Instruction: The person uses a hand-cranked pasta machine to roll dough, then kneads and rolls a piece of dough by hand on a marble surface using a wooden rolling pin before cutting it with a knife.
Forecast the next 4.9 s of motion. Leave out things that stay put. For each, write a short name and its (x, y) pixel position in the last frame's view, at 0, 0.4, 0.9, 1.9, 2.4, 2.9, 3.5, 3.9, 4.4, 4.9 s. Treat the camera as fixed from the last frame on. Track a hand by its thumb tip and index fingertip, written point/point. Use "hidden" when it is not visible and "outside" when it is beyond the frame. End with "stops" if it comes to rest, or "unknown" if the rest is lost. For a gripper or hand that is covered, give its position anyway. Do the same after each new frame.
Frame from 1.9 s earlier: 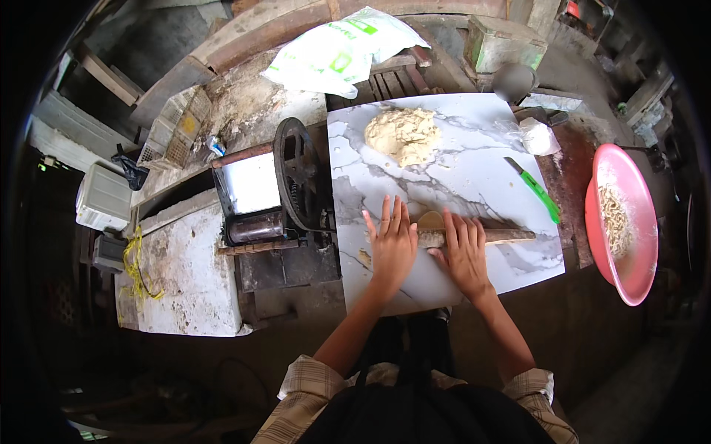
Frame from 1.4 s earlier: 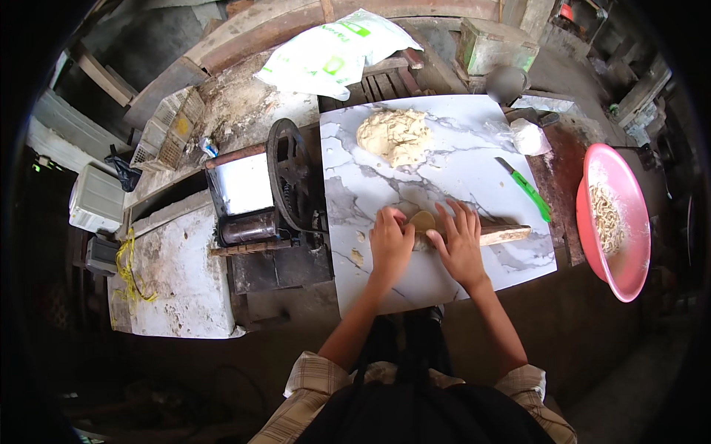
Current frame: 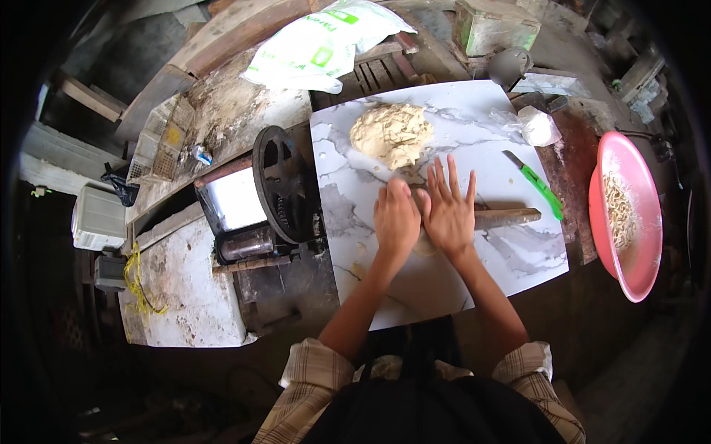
wooden rolling pin: (461, 220) (462, 243) (461, 238) (464, 224) (470, 247) (475, 245) (469, 240) (468, 214) (467, 235) (466, 233)
left hand: (408, 190)/(405, 188) (421, 232)/(417, 231) (416, 229)/(414, 225) (408, 209)/(407, 209) (412, 206)/(405, 194) (411, 199)/(407, 186) (404, 203)/(398, 190) (410, 168)/(401, 157) (400, 199)/(391, 190) (399, 211)/(396, 202)
right hand: (423, 195)/(432, 169) (432, 233)/(441, 204) (430, 227)/(448, 196) (457, 239)/(454, 215) (444, 231)/(459, 225) (448, 218)/(464, 194) (445, 214)/(459, 189) (454, 177)/(466, 156) (446, 210)/(454, 188) (439, 218)/(447, 195)

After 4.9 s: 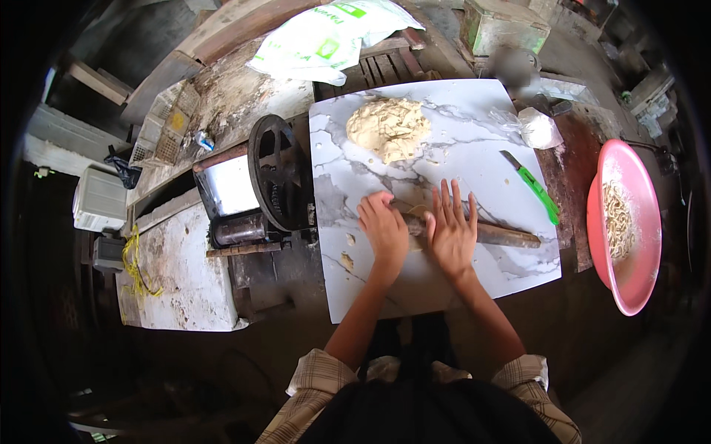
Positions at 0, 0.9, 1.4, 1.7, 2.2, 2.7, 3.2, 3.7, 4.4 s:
wooden rolling pin: (457, 230) (443, 230) (444, 230) (428, 213) (446, 238) (435, 231) (430, 214) (432, 216) (424, 209)
left hand: (390, 204)/(386, 196) (385, 230)/(375, 222) (391, 243)/(380, 236) (363, 196)/(353, 193) (400, 248)/(395, 247) (386, 222)/(381, 224) (379, 202)/(371, 203) (381, 198)/(377, 203) (383, 203)/(372, 208)
right hand: (429, 214)/(439, 191) (401, 223)/(408, 212) (406, 230)/(414, 211) (378, 184)/(390, 167) (427, 262)/(428, 237) (423, 230)/(422, 209) (413, 191)/(421, 179) (415, 193)/(423, 187) (425, 200)/(431, 195)

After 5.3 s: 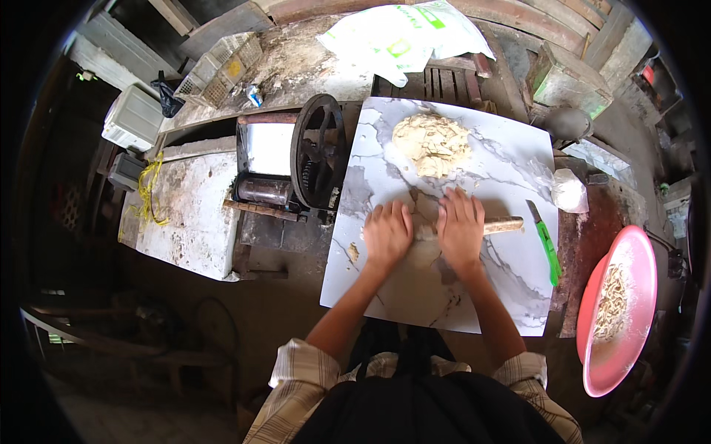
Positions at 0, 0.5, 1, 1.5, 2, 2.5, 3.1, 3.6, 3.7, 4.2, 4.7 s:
wooden rolling pin: (442, 229) (443, 228) (442, 228) (438, 254) (440, 260) (441, 260) (442, 261) (437, 250) (440, 264) (441, 239) (445, 255)
left hand: (406, 209)/(401, 214) (401, 195)/(396, 193) (403, 193)/(382, 168) (404, 264)/(397, 237) (403, 248)/(401, 236) (405, 239)/(387, 211) (401, 249)/(382, 222) (399, 224)/(378, 198) (403, 248)/(385, 220) (409, 197)/(391, 167) (416, 218)/(407, 182)
right hand: (444, 211)/(448, 202) (444, 207)/(449, 185) (445, 205)/(449, 187) (450, 265)/(451, 239) (439, 264)/(448, 236) (434, 251)/(453, 227) (441, 256)/(446, 233) (439, 234)/(449, 207) (441, 258)/(449, 231) (450, 205)/(462, 183) (445, 220)/(464, 198)

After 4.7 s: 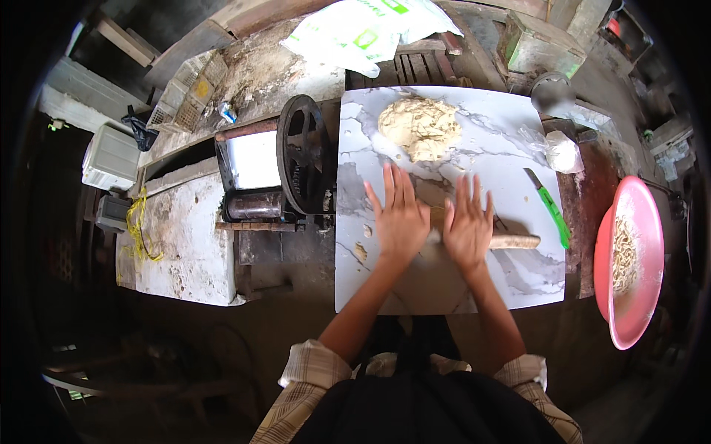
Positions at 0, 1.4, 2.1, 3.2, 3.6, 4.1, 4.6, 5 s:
wooden rolling pin: (455, 238) (459, 218) (461, 212) (438, 234) (441, 241) (441, 233) (451, 250) (456, 233)
left hand: (420, 205)/(404, 170) (426, 172)/(406, 143) (429, 168)/(412, 140) (392, 213)/(391, 195) (399, 228)/(392, 206) (409, 210)/(398, 182) (419, 222)/(414, 221) (434, 187)/(427, 173)
right hand: (450, 203)/(465, 177) (457, 178)/(483, 153) (452, 171)/(471, 146) (431, 204)/(445, 183) (444, 223)/(458, 199) (442, 211)/(451, 196) (452, 259)/(464, 238) (449, 195)/(475, 175)

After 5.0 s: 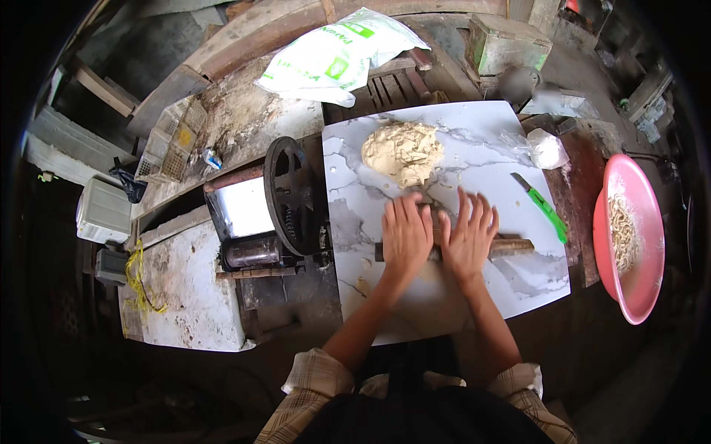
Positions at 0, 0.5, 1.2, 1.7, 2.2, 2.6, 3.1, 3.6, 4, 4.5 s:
wooden rolling pin: (454, 250) (456, 261) (453, 246) (455, 265) (456, 237) (450, 234) (457, 275) (512, 224) (530, 208) (527, 219)
green-handled knife: (541, 205) (541, 205) (541, 205) (541, 205) (541, 205) (541, 205) (541, 205) (541, 205) (540, 205) (531, 185)
left hand: (426, 208)/(418, 196) (429, 245)/(418, 231) (421, 223)/(412, 210) (425, 264)/(421, 255) (415, 217)/(408, 209) (411, 211)/(407, 201) (420, 280)/(409, 264) (494, 235)/(494, 200) (517, 220)/(518, 195) (519, 213)/(512, 186)
right hand: (442, 214)/(464, 189) (447, 246)/(469, 218) (445, 216)/(457, 192) (454, 259)/(464, 232) (451, 213)/(459, 192) (446, 201)/(449, 181) (455, 278)/(457, 253) (509, 246)/(521, 222) (524, 216)/(533, 199) (523, 192)/(528, 185)

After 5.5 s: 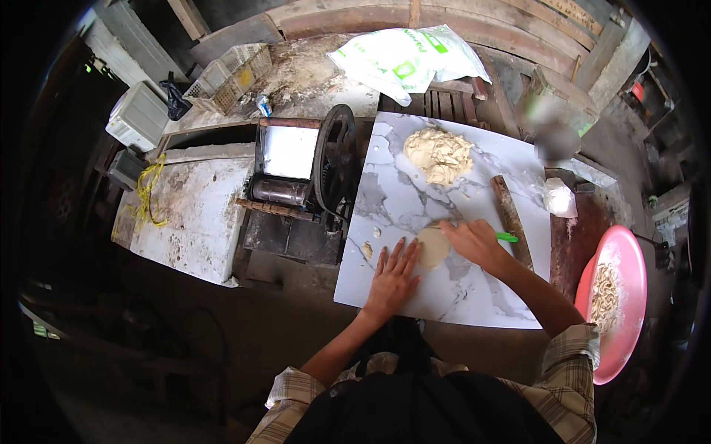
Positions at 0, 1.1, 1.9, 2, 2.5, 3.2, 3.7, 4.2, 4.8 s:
green-handled knife: (473, 232) (482, 224) (466, 217) (466, 217) (474, 231) (456, 267) (449, 269) (439, 297) (484, 258)
small dough trimming: hidden (433, 221) (450, 170) (446, 169) (444, 170) (444, 170) (444, 170) (444, 170) hidden
left hand: (419, 279)/(417, 245) (431, 228)/(429, 216) (449, 176)/(439, 164) (448, 175)/(437, 162) (436, 204)/(428, 188) (439, 235)/(446, 219) (438, 234)/(444, 220) (438, 234)/(444, 222) (449, 234)/(449, 226)
right hand: (447, 232)/(452, 230) (469, 221)/(477, 217) (451, 179)/(456, 180) (447, 176)/(456, 179) (473, 230)/(487, 222) (451, 271)/(466, 240) (443, 269)/(455, 240) (432, 308)/(447, 275) (479, 266)/(495, 247)

